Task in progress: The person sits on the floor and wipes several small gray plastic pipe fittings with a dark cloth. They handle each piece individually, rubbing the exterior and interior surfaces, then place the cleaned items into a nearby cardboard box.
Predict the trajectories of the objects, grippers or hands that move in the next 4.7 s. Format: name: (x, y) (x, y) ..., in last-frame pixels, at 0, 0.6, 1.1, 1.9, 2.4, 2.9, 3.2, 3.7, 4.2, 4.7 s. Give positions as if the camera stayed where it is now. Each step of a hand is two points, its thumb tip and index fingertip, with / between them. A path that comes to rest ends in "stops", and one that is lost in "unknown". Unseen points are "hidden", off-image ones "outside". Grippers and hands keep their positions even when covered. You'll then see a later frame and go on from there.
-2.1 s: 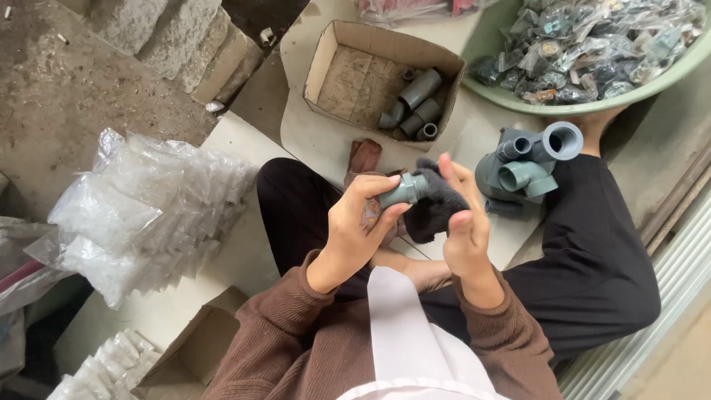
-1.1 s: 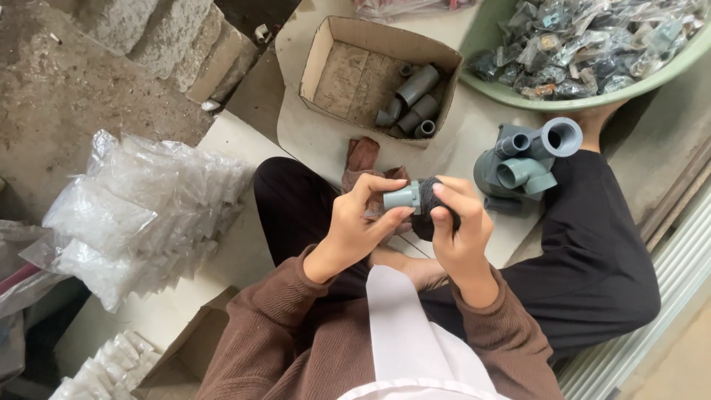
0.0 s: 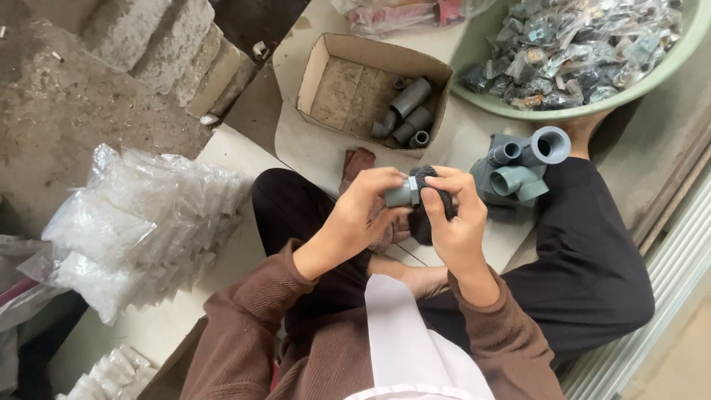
gray-green threaded pipe fitting: (405, 193) (410, 195) (409, 192) (407, 198) (401, 208) (400, 203) (402, 200) (410, 201) stops
dark cloth: (428, 202) (440, 206) (434, 196) (433, 203) (422, 225) (439, 217) (431, 215) (420, 222) (447, 197) (420, 227)
left hand: (405, 207)/(402, 178) (394, 190)/(395, 184) (395, 187)/(397, 190) (399, 204)/(394, 194) (396, 219)/(394, 192) (376, 213)/(391, 187) (382, 210)/(392, 191) (397, 210)/(396, 180) (393, 187)/(401, 175) (394, 198)/(406, 198)
right hand: (429, 188)/(431, 184) (462, 167)/(455, 172) (427, 196)/(438, 175) (426, 212)/(435, 194) (436, 204)/(427, 190) (476, 213)/(469, 200) (448, 222)/(438, 200) (423, 212)/(425, 196) (424, 209)/(430, 205) (425, 198)/(419, 200)

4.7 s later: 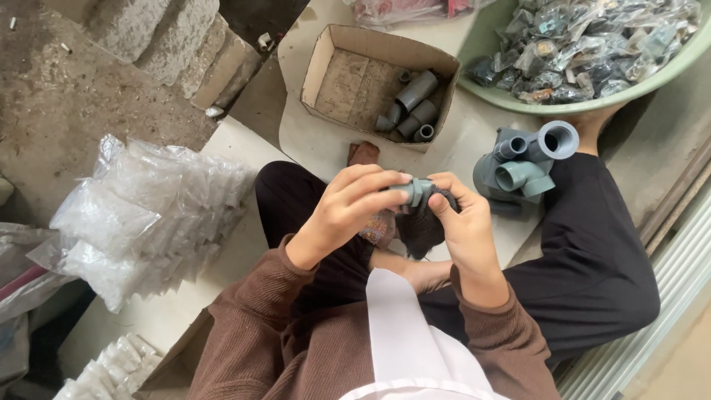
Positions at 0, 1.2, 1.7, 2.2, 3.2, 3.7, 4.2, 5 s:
gray-green threaded pipe fitting: (412, 194) (402, 179) (405, 187) (415, 173) (395, 190) (406, 187) stops
dark cloth: (424, 222) (425, 183) (422, 173) (434, 168) (423, 188) (419, 205) (431, 183) (432, 184)
left hand: (397, 193)/(410, 193) (390, 175)/(401, 164) (404, 194)/(413, 165) (412, 196)/(402, 163) (389, 197)/(395, 168) (395, 194)/(405, 167) (396, 197)/(389, 179) (397, 194)/(389, 171)
right hand: (429, 193)/(424, 195) (426, 200)/(435, 166) (434, 197)/(432, 156) (422, 196)/(444, 161) (407, 209)/(422, 177) (406, 196)/(422, 187) (410, 200)/(427, 194) (409, 197)/(428, 193)

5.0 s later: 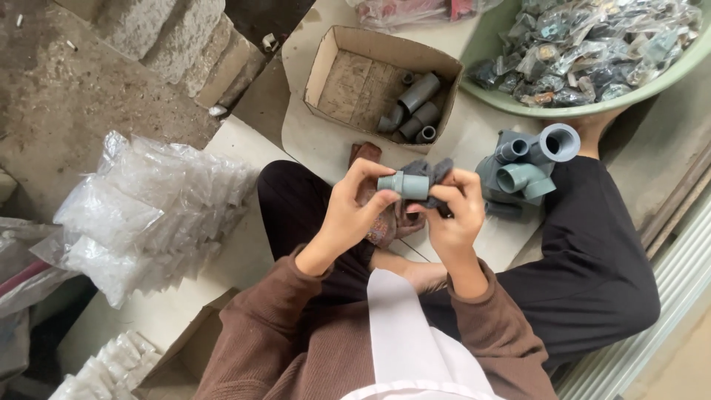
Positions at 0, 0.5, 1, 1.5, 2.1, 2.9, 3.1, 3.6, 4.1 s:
gray-green threaded pipe fitting: (404, 186) (409, 189) (421, 180) (417, 181) (414, 183) (392, 160) (373, 165) (366, 161) (381, 171)
dark cloth: (434, 184) (436, 179) (436, 194) (421, 214) (443, 194) (465, 174) (454, 184) (465, 185) (465, 185)
reddish-brown rag: (381, 202) (381, 202) (381, 202) (381, 202) (381, 202) (381, 202) (381, 202) (367, 151) (400, 95)
left hand: (399, 193)/(391, 170) (390, 179)/(396, 169) (410, 208)/(402, 151) (410, 193)/(414, 181) (389, 181)/(408, 174) (371, 157)/(383, 150) (355, 157)/(376, 169) (355, 159)/(362, 151) (372, 173)/(380, 158)
right hand: (411, 197)/(430, 193) (419, 200)/(428, 201) (424, 191)/(444, 180) (431, 191)/(430, 181) (438, 216)/(460, 160) (476, 153)/(490, 145) (452, 174)/(460, 169) (397, 185)/(409, 182) (389, 173)/(388, 165)

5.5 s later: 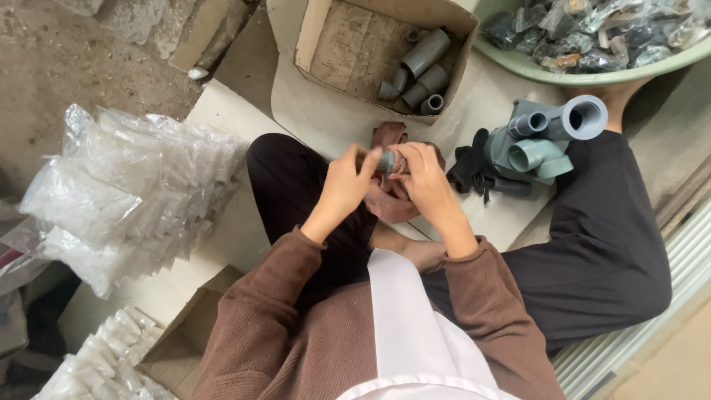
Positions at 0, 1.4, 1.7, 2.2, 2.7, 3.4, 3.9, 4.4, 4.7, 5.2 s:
gray-green threaded pipe fitting: (384, 161) (381, 155) (396, 165) (392, 158) (393, 159) (382, 163) (395, 165) (401, 162) stops
reddish-brown rag: (393, 184) (390, 192) (394, 195) (394, 195) (395, 193) (402, 185) (402, 198) stops
left hand: (380, 150)/(370, 161) (365, 147)/(375, 161) (381, 157)/(385, 162) (380, 160)/(383, 143) (390, 167)/(383, 155) (370, 138)/(371, 140) (391, 164)/(388, 145) (386, 158)/(386, 158) (402, 177)/(390, 156) (394, 167)/(387, 149)
right hand: (387, 174)/(395, 147) (396, 168)/(397, 152) (392, 170)/(405, 170) (395, 167)/(398, 170) (397, 167)/(398, 172) (393, 163)/(391, 145) (403, 162)/(411, 159) (408, 163)/(419, 166) (415, 155)/(416, 165) (422, 154)/(427, 165)

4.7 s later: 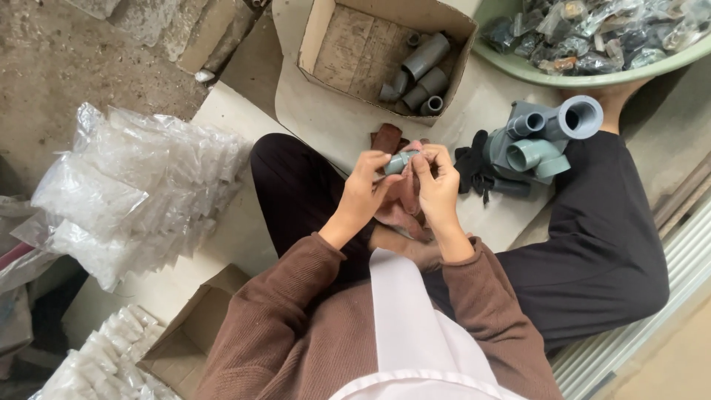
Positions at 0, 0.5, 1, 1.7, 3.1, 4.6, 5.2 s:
gray-green threaded pipe fitting: (400, 162) (401, 158) (398, 159) (410, 159) (440, 163) hidden hidden
left hand: (400, 176)/(388, 156) (392, 166)/(385, 149) (390, 158)/(390, 149) (406, 175)/(402, 161) (433, 163)/(429, 147) (379, 127)/(400, 106) (405, 113)/(404, 101)
right hand: (412, 154)/(413, 164) (419, 153)/(424, 164) (410, 162)/(421, 164) (430, 149)/(424, 152) (456, 158)/(457, 141) (398, 173)/(394, 136) (429, 104)/(447, 99)

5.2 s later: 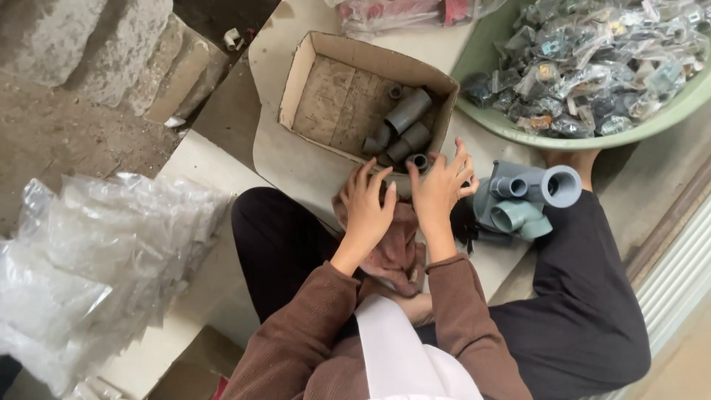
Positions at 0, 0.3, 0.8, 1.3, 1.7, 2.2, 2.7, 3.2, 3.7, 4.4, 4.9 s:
dark cloth: (465, 223) (465, 223) (465, 223) (465, 223) (456, 216) (440, 233) (399, 261) (404, 262) (430, 260) (429, 276) (422, 238)
blue-gray smooth pipe coupling: (419, 163) (423, 162) (421, 202) (409, 236) (407, 249) (390, 228) (381, 246) (401, 244) (414, 259) (417, 276) (411, 236)
left hand: (393, 185)/(391, 169) (375, 180)/(376, 167) (401, 238)/(379, 191) (402, 247)/(392, 226) (400, 242)/(378, 228) (370, 233)/(366, 218) (373, 254)/(372, 236) (374, 249)/(383, 242) (395, 250)/(410, 266) (395, 273)/(412, 290) (409, 260)/(391, 238)
right hand: (414, 165)/(432, 163) (421, 163)/(436, 165) (448, 211)/(447, 201) (433, 230)/(431, 220) (447, 225)/(463, 222) (449, 236)/(458, 239) (396, 266)/(394, 259) (418, 263)/(424, 225) (456, 255)/(440, 213) (432, 280)/(424, 219) (422, 221)/(439, 199)

